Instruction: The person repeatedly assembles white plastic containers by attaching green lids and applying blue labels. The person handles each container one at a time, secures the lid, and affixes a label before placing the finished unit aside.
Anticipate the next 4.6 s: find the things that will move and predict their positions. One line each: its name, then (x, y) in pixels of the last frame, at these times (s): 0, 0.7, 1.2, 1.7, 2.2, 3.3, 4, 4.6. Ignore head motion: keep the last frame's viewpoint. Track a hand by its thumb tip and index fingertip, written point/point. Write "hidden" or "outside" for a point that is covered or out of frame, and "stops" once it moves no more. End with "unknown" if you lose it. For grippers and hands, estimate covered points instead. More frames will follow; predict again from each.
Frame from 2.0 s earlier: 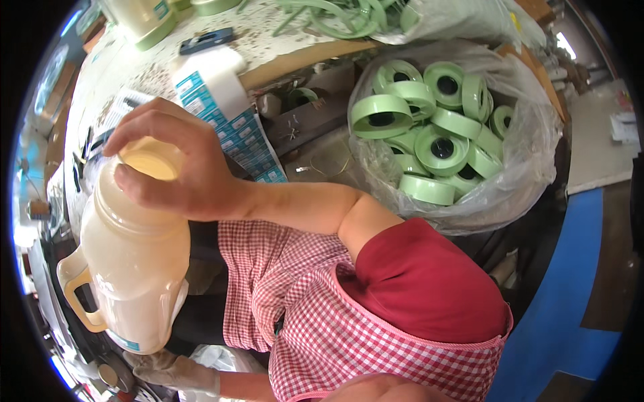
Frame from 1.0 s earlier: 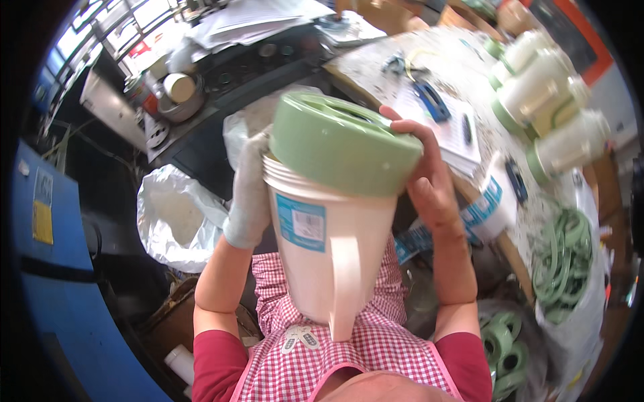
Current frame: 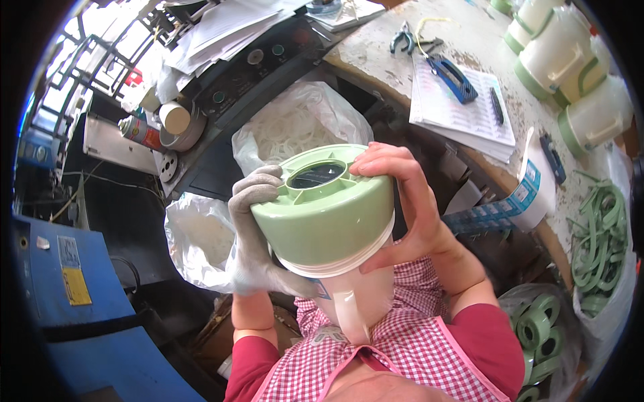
white plastic jug: (347, 286) (346, 270) (353, 278) (422, 257) (279, 255) (333, 279) (386, 292) (378, 324)
round green lid: (322, 201) (333, 193) (331, 209) (471, 186) (392, 251) hidden hidden hidden
green plastic carry handle: hidden hidden hidden hidden (600, 250) (349, 155) (366, 180) (372, 132)
left hand: (322, 275)/(275, 190) (334, 224)/(293, 170) (306, 154)/(318, 156) (386, 296)/(391, 278) (292, 200)/(290, 191) (285, 239)/(273, 224) (315, 224)/(345, 198) (236, 263)/(261, 213)
right hand: (360, 263)/(363, 168) (353, 229)/(371, 166) (340, 203)/(359, 148) (418, 180)/(452, 130) (595, 261)/(592, 260) (415, 187)/(367, 176) (434, 181)/(410, 177) (419, 222)/(370, 189)

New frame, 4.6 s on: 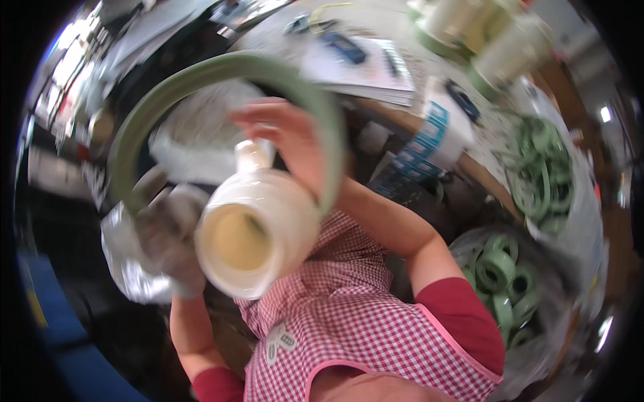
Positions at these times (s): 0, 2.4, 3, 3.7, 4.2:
white plastic jug: (260, 229) hidden hidden (486, 39) (486, 39)
white plastic jug: (204, 392) (204, 392) (227, 398) (183, 261) (241, 219)
blue barcode label: hidden hidden (336, 129) (313, 156) (299, 230)
left hand: (136, 206)/(156, 157) (188, 309)/(189, 303) (244, 372)/(239, 382) (198, 269)/(192, 275) (246, 194)/(242, 196)
right hand: (291, 132)/(247, 122) (458, 108)/(461, 104) (346, 131)/(342, 108) (314, 157)/(311, 139) (303, 227)/(305, 209)

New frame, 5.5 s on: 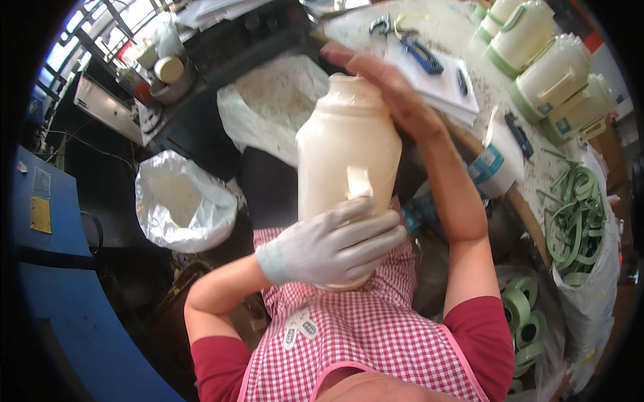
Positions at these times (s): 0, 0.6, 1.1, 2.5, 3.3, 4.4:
white plastic jug: (348, 171) (262, 155) (175, 215) (207, 191) (322, 148) (256, 111)
slim black utility knife: (462, 81) (462, 81) (462, 81) (462, 81) (459, 73) (418, 67)
left hand: (342, 241)/(353, 226) (313, 100)/(336, 110) (94, 234)/(98, 191) (289, 220)/(254, 170) (229, 112)/(239, 102) (274, 117)/(275, 104)
right hand: (353, 88)/(343, 59) (329, 110)/(339, 123) outside (281, 227)/(269, 218) (455, 74)/(464, 73) (394, 66)/(411, 68)

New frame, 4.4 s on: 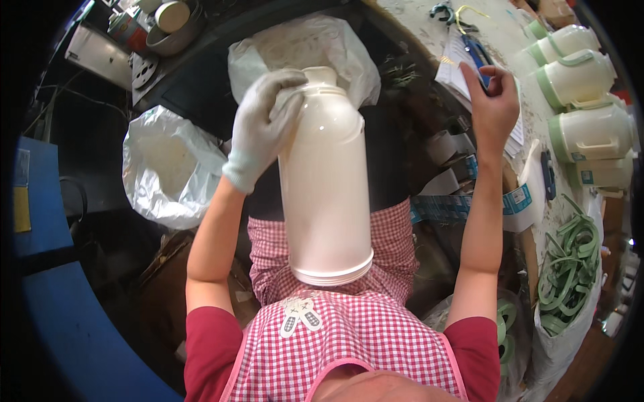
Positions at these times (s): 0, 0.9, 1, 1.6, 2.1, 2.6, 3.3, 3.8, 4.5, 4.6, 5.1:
white plastic jug: (325, 181) (329, 187) (330, 188) (310, 183) (319, 186) (309, 170) (308, 172) (316, 194) (318, 182) (317, 180) (318, 174)
slim black utility knife: (490, 85) (399, 158) (471, 132) (506, 96) stops
beige rag: hidden hidden hidden hidden hidden hidden (222, 60) (308, 115) (197, 84) (178, 95) (144, 20)
left hand: (300, 95)/(303, 78) (309, 162)/(304, 116) (297, 152)/(297, 110) (279, 65)/(298, 68) (282, 63)/(285, 63) outside (214, 93)/(206, 89) (309, 162)/(309, 138) (174, 66)/(179, 58) (161, 74)/(162, 66) (147, 15)/(139, 20)
right hand: (457, 69)/(474, 77) (380, 151)/(411, 146) (443, 121)/(470, 120) (482, 95)/(473, 89) (330, 91)/(321, 87) (314, 93)/(319, 86) (352, 80)/(326, 86) (347, 89)/(321, 93) (372, 80)/(334, 88) (366, 80)/(332, 89) (364, 78)/(334, 88)

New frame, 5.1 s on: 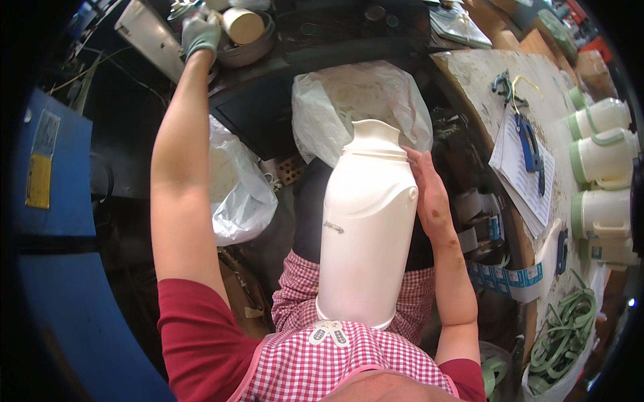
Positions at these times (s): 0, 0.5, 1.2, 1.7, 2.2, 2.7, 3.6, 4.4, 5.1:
white plastic jug: (366, 229) (360, 239) (381, 196) (307, 110) outside hidden hidden hidden hidden
white plastic jug: hidden hidden hidden hidden (515, 212) (395, 157) (325, 159) (398, 238) (407, 285)
round green lid: hidden hidden hidden hidden hidden hidden outside (562, 329) (461, 181)
beige rag: (209, 17) (210, 37) stops
left hand: (214, 13)/(204, 15) (347, 95)/(351, 92) (197, 236)/(196, 182) (239, 253)/(302, 211) outside unknown
right hand: (428, 150)/(395, 148) (416, 172)/(394, 152) (524, 176)/(495, 153) unknown

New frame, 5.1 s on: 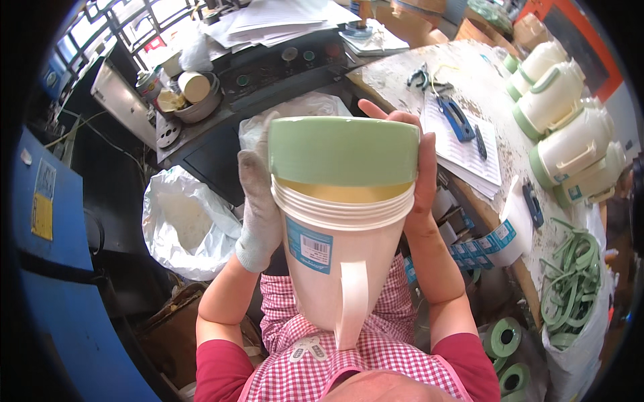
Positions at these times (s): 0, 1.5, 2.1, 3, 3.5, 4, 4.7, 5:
white plastic jug: (340, 256) (355, 263) (351, 254) (359, 248) (359, 226) (296, 251) (327, 273) (319, 268)
round green lid: (343, 151) (334, 194) (362, 167) (381, 166) (386, 136) (370, 247) hidden hidden
green plastic carry handle: hidden hidden hidden hidden hidden (573, 285) (374, 160) (371, 161)
left hand: (241, 153)/(288, 121) (326, 225)/(289, 176) (335, 138)/(334, 141) (347, 133)/(345, 137) (348, 265)/(356, 248) (325, 179)/(333, 185) (281, 194)/(301, 170) (274, 191)/(294, 172)
right hand: (432, 128)/(385, 117) (355, 254)/(381, 177) (354, 189)/(371, 151) (389, 168)/(391, 154) (455, 207)/(469, 190) (561, 291)/(567, 289) (433, 180)/(391, 171) (413, 196)/(378, 187)

